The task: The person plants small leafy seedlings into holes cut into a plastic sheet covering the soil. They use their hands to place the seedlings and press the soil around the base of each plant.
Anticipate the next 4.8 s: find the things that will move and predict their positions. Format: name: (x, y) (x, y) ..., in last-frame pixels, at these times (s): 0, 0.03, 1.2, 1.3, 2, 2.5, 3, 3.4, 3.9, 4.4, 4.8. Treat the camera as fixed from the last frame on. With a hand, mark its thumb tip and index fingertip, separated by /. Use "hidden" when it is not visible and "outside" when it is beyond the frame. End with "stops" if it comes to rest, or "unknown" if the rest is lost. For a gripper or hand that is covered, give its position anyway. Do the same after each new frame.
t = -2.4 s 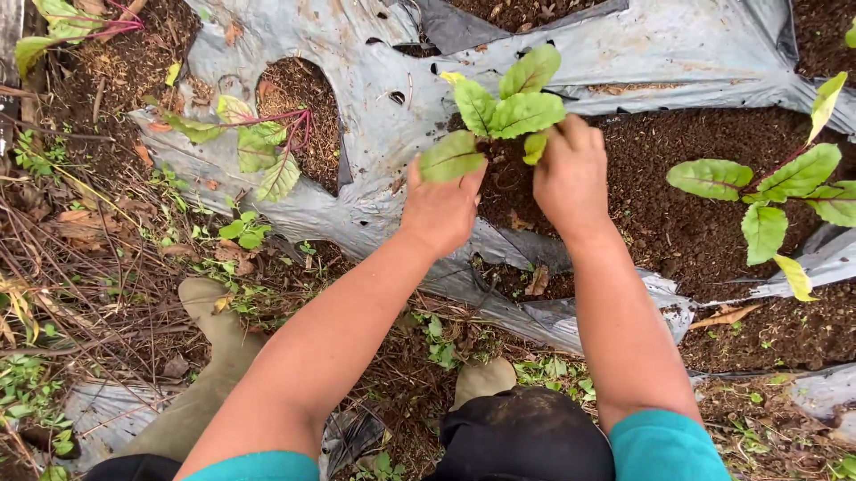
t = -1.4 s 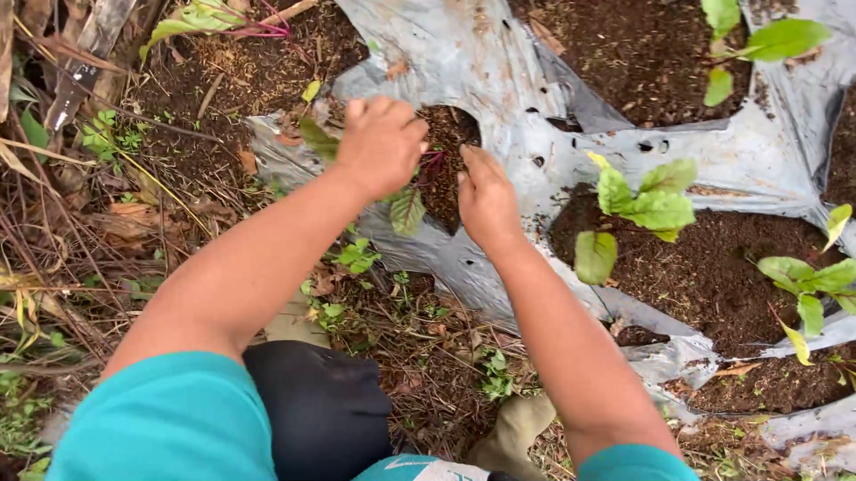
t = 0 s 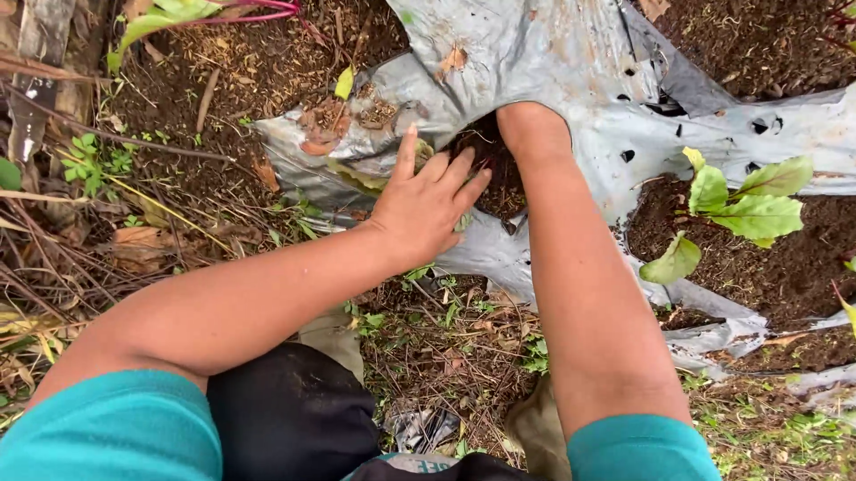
beet seedling with broad red-veined leaves: (395, 180) (394, 182) (555, 138) (566, 138) (561, 151) (547, 111) stops
beet seedling with long magenta stems: (187, 13) (187, 13) (187, 13) (187, 13) (187, 13) (187, 13) outside (313, 28) (275, 53) (301, 115) (296, 90)
short pale wooden stick: outside outside outside outside outside outside outside outside outside outside (235, 13)
left hand: (459, 236)/(485, 170) (459, 237)/(487, 175) (566, 123)/(557, 85) (577, 133)/(541, 150) (530, 174)/(540, 120) (435, 109)/(451, 63) (304, 24)/outside (339, 45)/outside (283, 17)/(295, 4) (331, 72)/(315, 15) (288, 32)/(325, 28)
right hand: (505, 93)/(506, 99) (498, 93)/(502, 99) (486, 232)/(508, 164) (490, 237)/(528, 171) (445, 230)/(443, 213) (458, 229)/(460, 209) (340, 62)/(315, 24) outside outside outside outside

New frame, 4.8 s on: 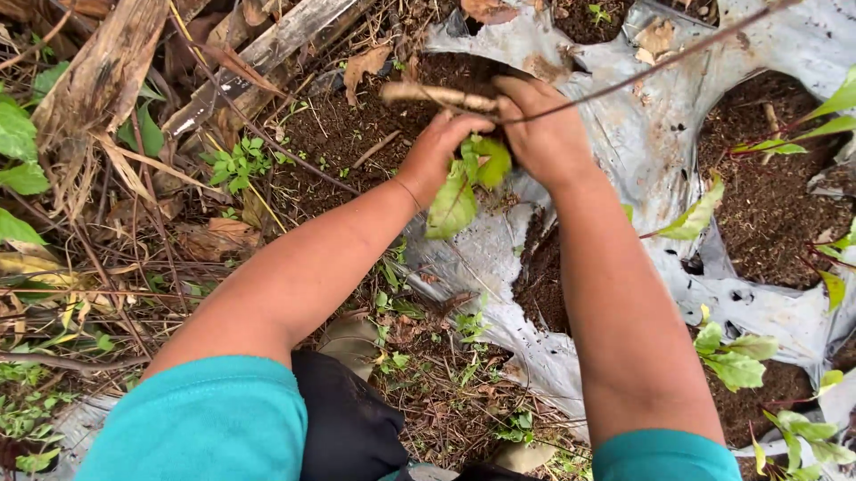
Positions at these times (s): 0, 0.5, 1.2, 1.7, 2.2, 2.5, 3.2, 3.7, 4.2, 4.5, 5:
beet seedling with long magenta stems: (468, 174) (488, 131) (458, 128) stops
short pale wooden stick: (439, 96) (451, 69) (449, 64) (370, 227) (374, 269) stops
left hand: (474, 126)/(496, 130) (478, 117)/(487, 129) (398, 85)/(417, 74) (376, 234)/(378, 184) (395, 177)/(362, 170) (515, 409)/(487, 401) outside/(567, 469) outside/(673, 458) (667, 473)/(673, 436) (662, 467)/(678, 424) (629, 459)/(655, 411)
right hand: (496, 98)/(495, 83) (480, 180)/(483, 153) (496, 203)/(506, 177) (459, 359)/(451, 344) (578, 463)/(577, 436) (641, 474)/(639, 453) (676, 378)/(682, 374) (685, 444)/(679, 441) (699, 429)/(707, 421) (684, 399)/(688, 397) (701, 403)/(710, 398)

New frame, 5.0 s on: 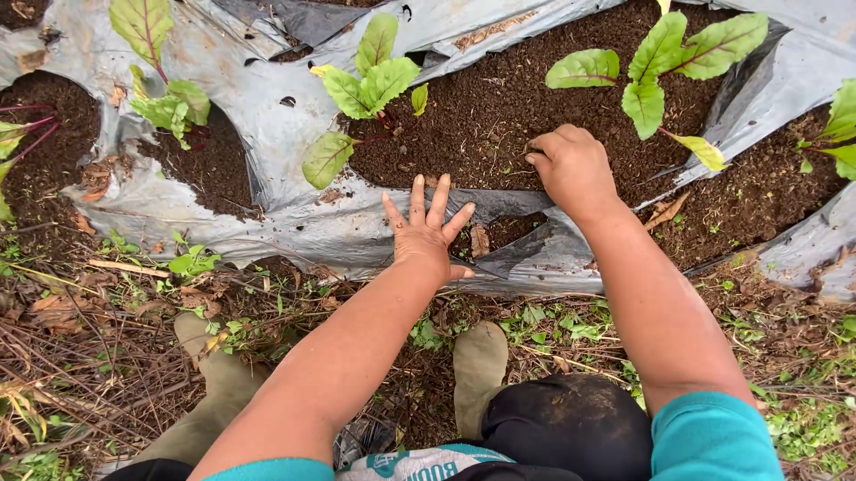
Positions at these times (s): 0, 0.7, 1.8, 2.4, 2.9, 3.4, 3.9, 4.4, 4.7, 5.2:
right hand: (532, 157)/(536, 143) (548, 152)/(555, 148) (576, 178)/(611, 145) (628, 163)/(636, 154) (699, 218)/(730, 200) (700, 190)/(740, 159) (654, 227)/(680, 212) (673, 234)/(690, 230) (738, 228)/(746, 227) (662, 283)/(666, 269)

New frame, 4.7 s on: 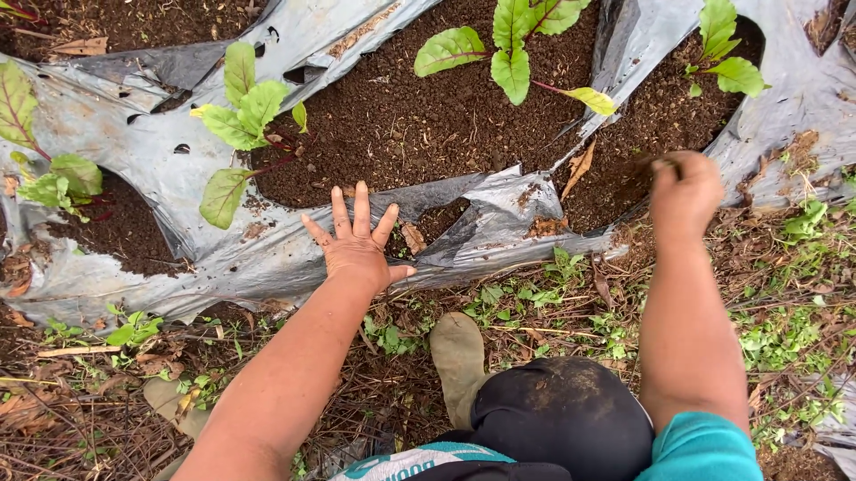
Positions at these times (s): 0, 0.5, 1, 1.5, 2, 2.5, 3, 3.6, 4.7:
left hand: (411, 271)/(391, 206) (410, 270)/(390, 206) (414, 260)/(392, 201) (372, 168)/(364, 138) (464, 231)/(442, 184) (451, 243)/(448, 187) (448, 244)/(448, 186) (446, 246)/(446, 186) (473, 273)/(493, 199)
right hand: (655, 163)/(661, 160) (590, 234)/(594, 219) (629, 96)/(648, 87) (617, 108)/(630, 95) (617, 104)/(633, 92) stops

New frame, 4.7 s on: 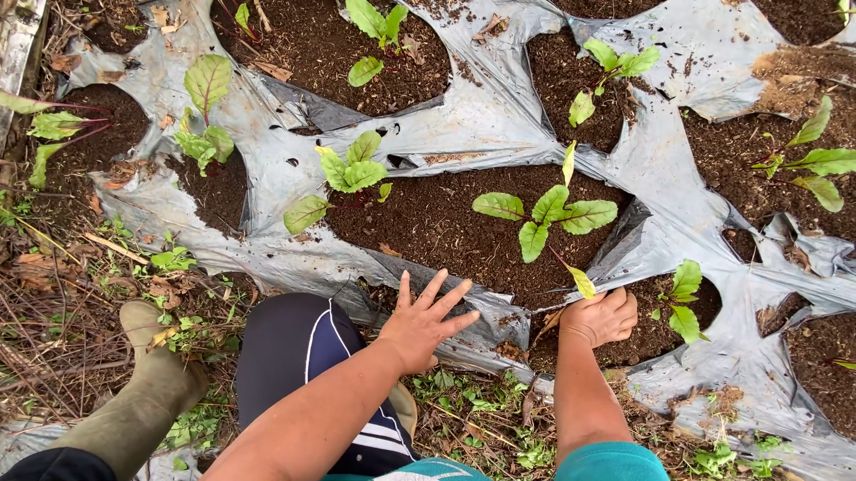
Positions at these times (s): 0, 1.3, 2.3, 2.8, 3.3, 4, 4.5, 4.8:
left hand: (435, 358)/(476, 314) (436, 351)/(471, 306) (437, 347)/(474, 302) (442, 348)/(475, 302) (466, 300)/(457, 233) (453, 307)/(459, 244) stops
right hand: (605, 291)/(619, 290) (605, 292)/(620, 289) (605, 292)/(619, 290) (606, 291)/(619, 289) (599, 293)/(615, 290) (582, 314)/(599, 305) (609, 436)/(619, 413) (691, 414)/(709, 403)

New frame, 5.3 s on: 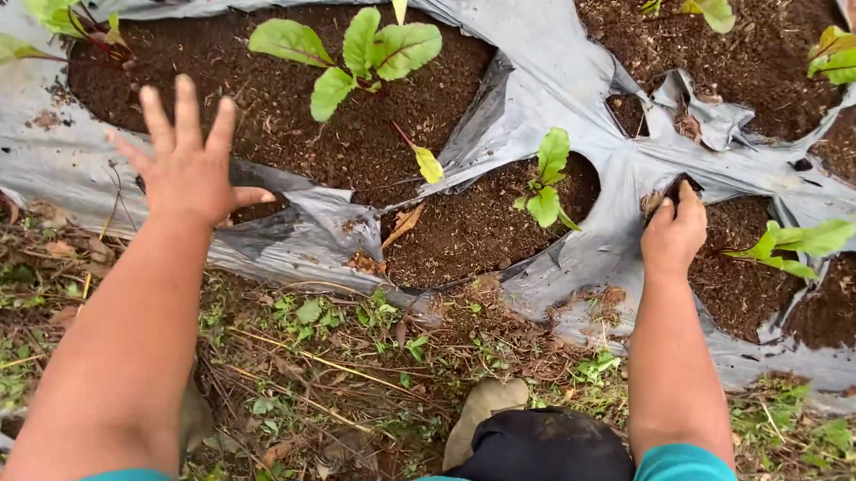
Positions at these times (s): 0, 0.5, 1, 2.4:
left hand: (274, 199)/(230, 96) (527, 278)/(496, 212) (538, 276)/(507, 215) (539, 284)/(510, 217)
right hand: (671, 200)/(685, 183) (678, 237)/(684, 222) (754, 267)/(771, 264) (733, 264)/(751, 259)

